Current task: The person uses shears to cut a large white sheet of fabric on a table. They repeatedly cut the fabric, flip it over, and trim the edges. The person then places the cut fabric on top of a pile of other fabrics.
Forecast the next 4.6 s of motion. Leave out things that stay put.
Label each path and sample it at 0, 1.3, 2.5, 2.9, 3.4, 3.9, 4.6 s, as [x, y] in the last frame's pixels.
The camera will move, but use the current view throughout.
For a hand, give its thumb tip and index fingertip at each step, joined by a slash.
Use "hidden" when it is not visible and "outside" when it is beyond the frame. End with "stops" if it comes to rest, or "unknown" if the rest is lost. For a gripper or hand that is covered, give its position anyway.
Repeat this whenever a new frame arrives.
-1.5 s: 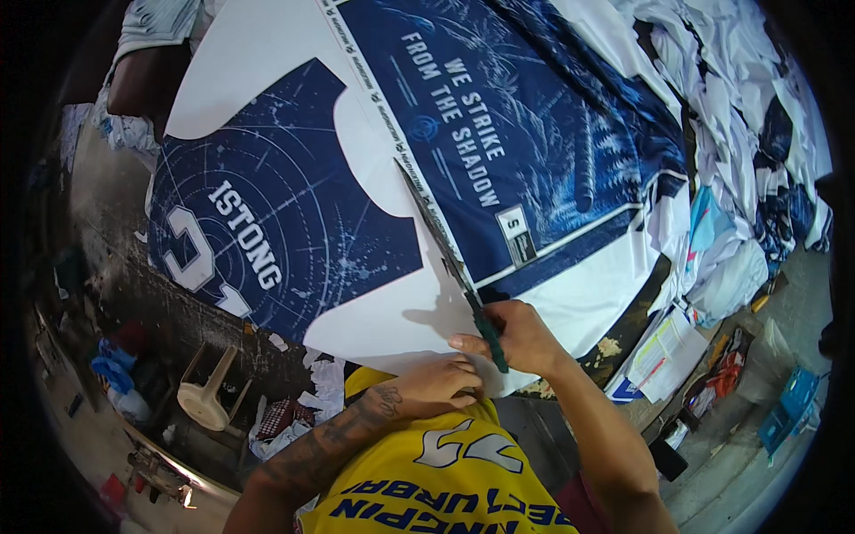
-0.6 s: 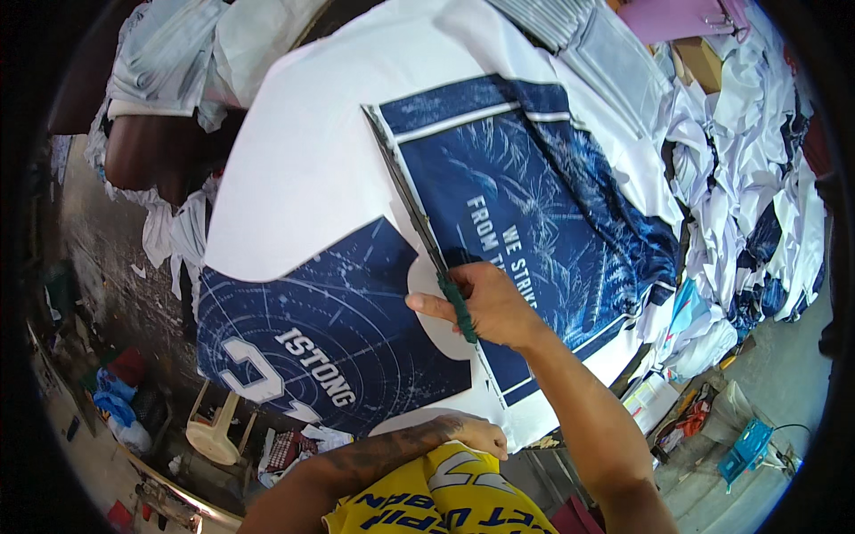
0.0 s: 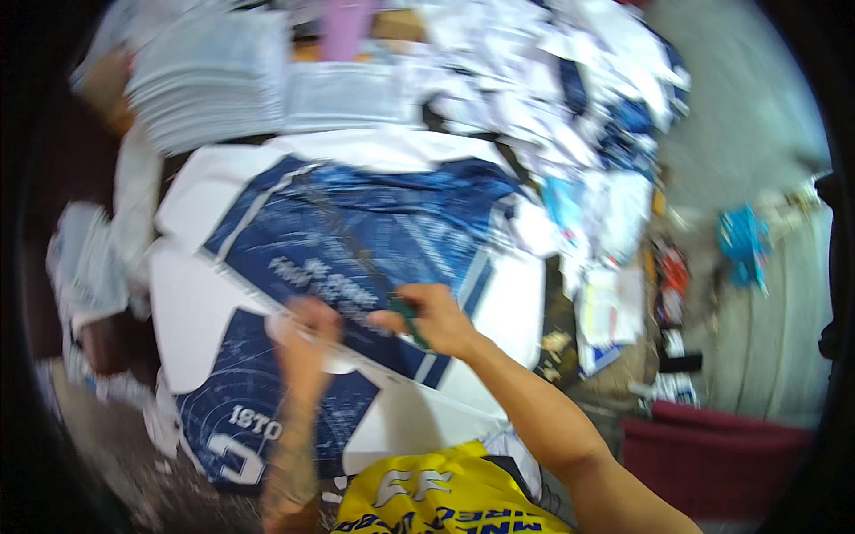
green-handled fabric shears: [374, 274] [595, 319] stops
white fabric panel with navy ISTONG 31 jersey print: [261, 387] [373, 394] [362, 312] [359, 343] [400, 380] [369, 327] [380, 309]
left hand: [327, 315]/[325, 309] [239, 357]/[208, 335] [231, 492]/[236, 462] [271, 510]/[262, 494] [144, 337]/[145, 337] [170, 241]/[158, 238] [364, 332]/[354, 309]
right hand: [373, 322]/[402, 322] [479, 347]/[491, 311] [527, 408]/[524, 409] [532, 435]/[532, 426] [609, 309]/[608, 306] [536, 222]/[537, 230] [532, 301]/[536, 294]

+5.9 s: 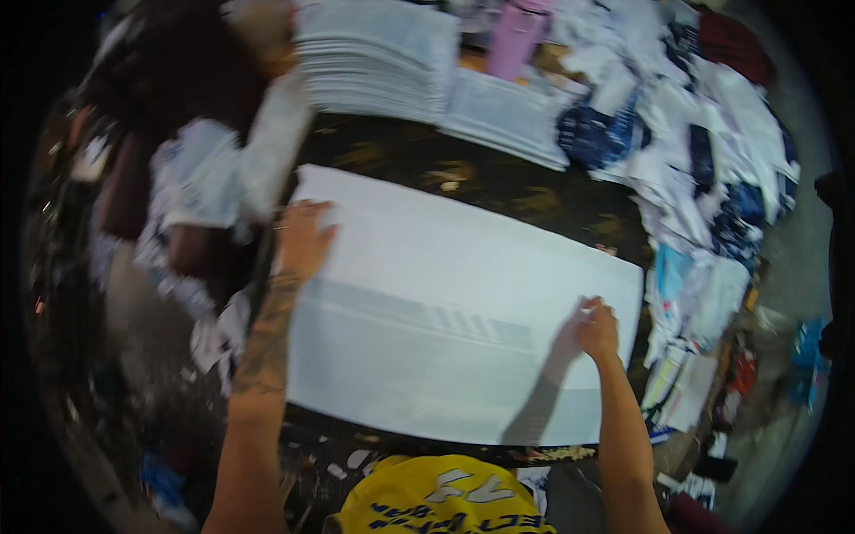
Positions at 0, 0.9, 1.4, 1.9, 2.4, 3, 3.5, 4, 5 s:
white fabric panel with navy ISTONG 31 jersey print: [454, 314] [473, 341] [473, 341] [473, 341] [473, 341] [473, 341] [473, 341] [473, 341] hidden
white fabric panel with navy WE STRIKE jersey print: [598, 127] [755, 112] [659, 496] [447, 498] [464, 527] [460, 496] [482, 352] [439, 347] [438, 323]
left hand: [330, 230]/[328, 208] [435, 192]/[431, 148] unknown

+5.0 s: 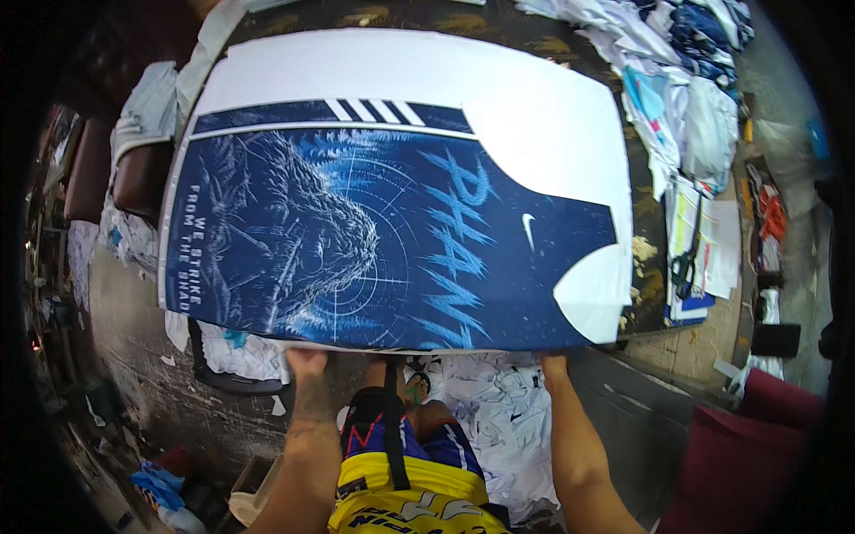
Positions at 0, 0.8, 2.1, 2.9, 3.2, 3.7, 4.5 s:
white fabric panel with navy WE STRIKE jersey print: [394, 214] [419, 160] [406, 167] [452, 151] [450, 157] [394, 163] [361, 155]
left hand: [284, 333]/[297, 325] [227, 86]/[224, 97] [538, 319]/[554, 288] [541, 207]/[543, 172] [588, 193]/[600, 173] [389, 171]/[378, 133] [172, 233]/[169, 237]
right hand: [538, 342]/[548, 331] [678, 133]/[676, 154] [600, 300]/[612, 305] [596, 294]/[604, 307] [598, 303]/[606, 316] [607, 302]/[614, 310] [644, 300]/[647, 301]

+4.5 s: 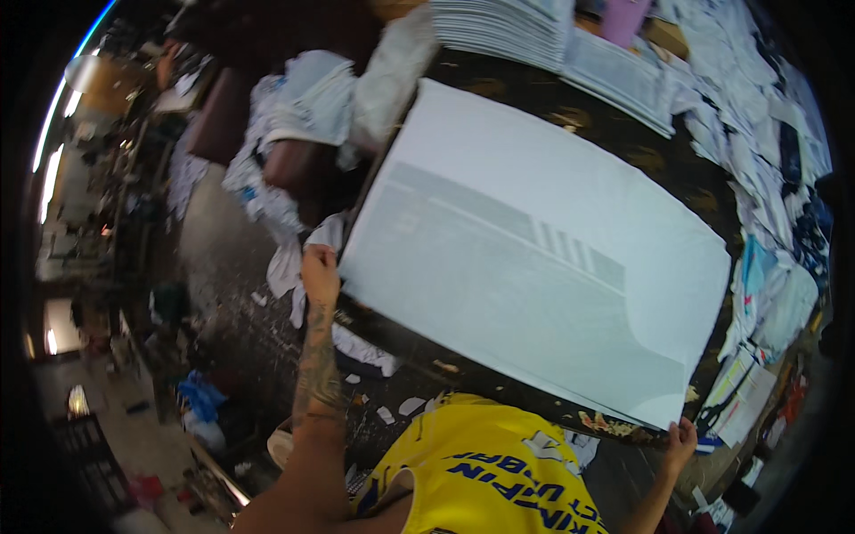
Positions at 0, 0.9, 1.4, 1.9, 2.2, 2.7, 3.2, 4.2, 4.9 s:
green-handled fabric shears: [719, 403] [719, 403] [719, 403] [719, 403] [719, 403] [719, 403] [720, 395] [616, 443] [606, 421]
white fabric panel with navy WE STRIKE jersey print: [534, 254] [556, 275] [627, 305] [641, 314] [638, 309] [618, 303] [637, 320] [650, 347] [649, 332]
left hand: [337, 243]/[332, 244] [340, 270]/[330, 260] [674, 339]/[691, 328] [692, 312]/[699, 306] [590, 400]/[603, 384] [507, 371]/[513, 367] [605, 412]/[615, 402] [622, 416]/[627, 413] [617, 394]/[627, 401]
right hand: [674, 422]/[676, 424] [670, 420]/[670, 425] [642, 419]/[650, 410] [646, 425]/[644, 434] [673, 395]/[668, 409] [649, 412]/[644, 424] [699, 408]/[709, 407] [581, 467]/[581, 473] [576, 425]/[557, 434]

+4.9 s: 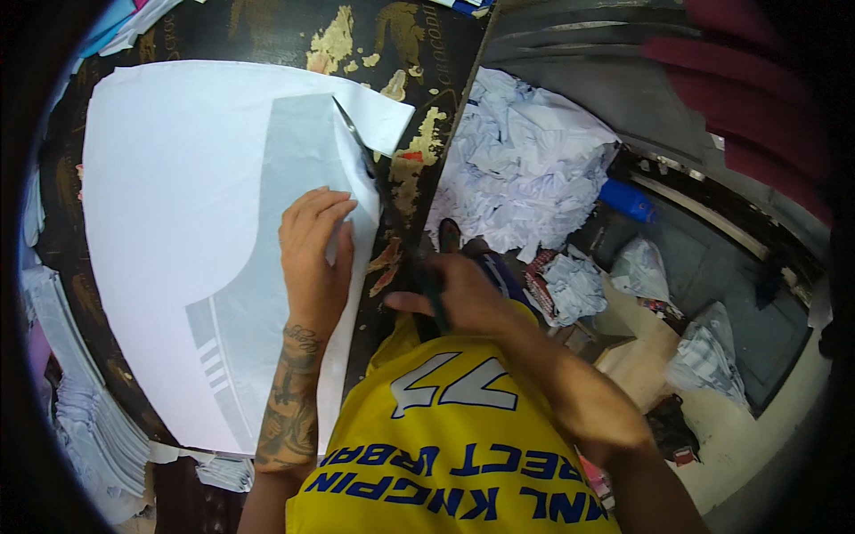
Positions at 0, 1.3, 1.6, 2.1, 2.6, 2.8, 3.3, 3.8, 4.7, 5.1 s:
green-handled fabric shears: [394, 220] [439, 107] [513, 95] [415, 90] [416, 95] [394, 94] outside [313, 19] [295, 49] [291, 80]
white fabric panel with navy WE STRIKE jersey print: [220, 247] [212, 280] [221, 270] [216, 277] [224, 274] [225, 274] [227, 276] [241, 254] [246, 255] [254, 261]
left hand: [341, 226]/[351, 206] [385, 188]/[362, 159] [389, 169]/[358, 162] [369, 173]/[356, 170] [370, 175]/[355, 159] [368, 174]/[354, 159] [395, 109]/[348, 107] [399, 107]/[352, 107] [395, 105]/[349, 104] [393, 102]/[347, 101]
right hand: [392, 306]/[417, 291] [520, 150]/[521, 118] [581, 141]/[574, 114] [481, 142]/[477, 111] [480, 147]/[512, 118] [459, 149]/[491, 121] outside outside outside [359, 33]/[336, 11]

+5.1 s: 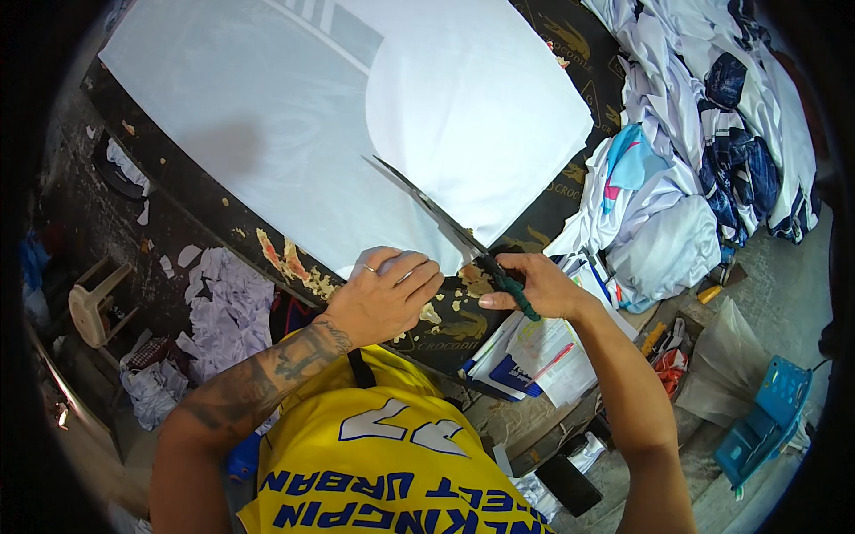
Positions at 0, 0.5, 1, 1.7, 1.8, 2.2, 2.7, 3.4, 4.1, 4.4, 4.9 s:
green-handled fabric shears: [468, 240] [438, 250] [365, 220] [346, 157] [358, 160] [443, 108] [422, 82] [375, 30] [354, 15] outside outside
white fabric panel with navy WE STRIKE jersey print: [347, 117] [340, 98] [333, 68] [321, 69] [323, 55] [315, 28] [304, 36] [273, 41] [273, 38] [272, 39] [279, 45]
left hand: [418, 305]/[435, 276] [406, 314]/[425, 289] [259, 260]/[277, 253] [252, 265]/[276, 261] [268, 232]/[297, 222] [323, 125]/[352, 84] [322, 129]/[348, 93] [337, 144]/[361, 103] [341, 141]/[366, 100] [341, 142]/[366, 105] [347, 131]/[373, 111]
right hand: [483, 305]/[500, 290] [435, 323]/[466, 309] [317, 291]/[361, 309] [279, 196]/[300, 240] [298, 210]/[317, 247] [462, 164]/[499, 173] [443, 137]/[490, 147] [369, 67]/[432, 78] [340, 53]/[396, 48] [306, 26]/[369, 15] outside

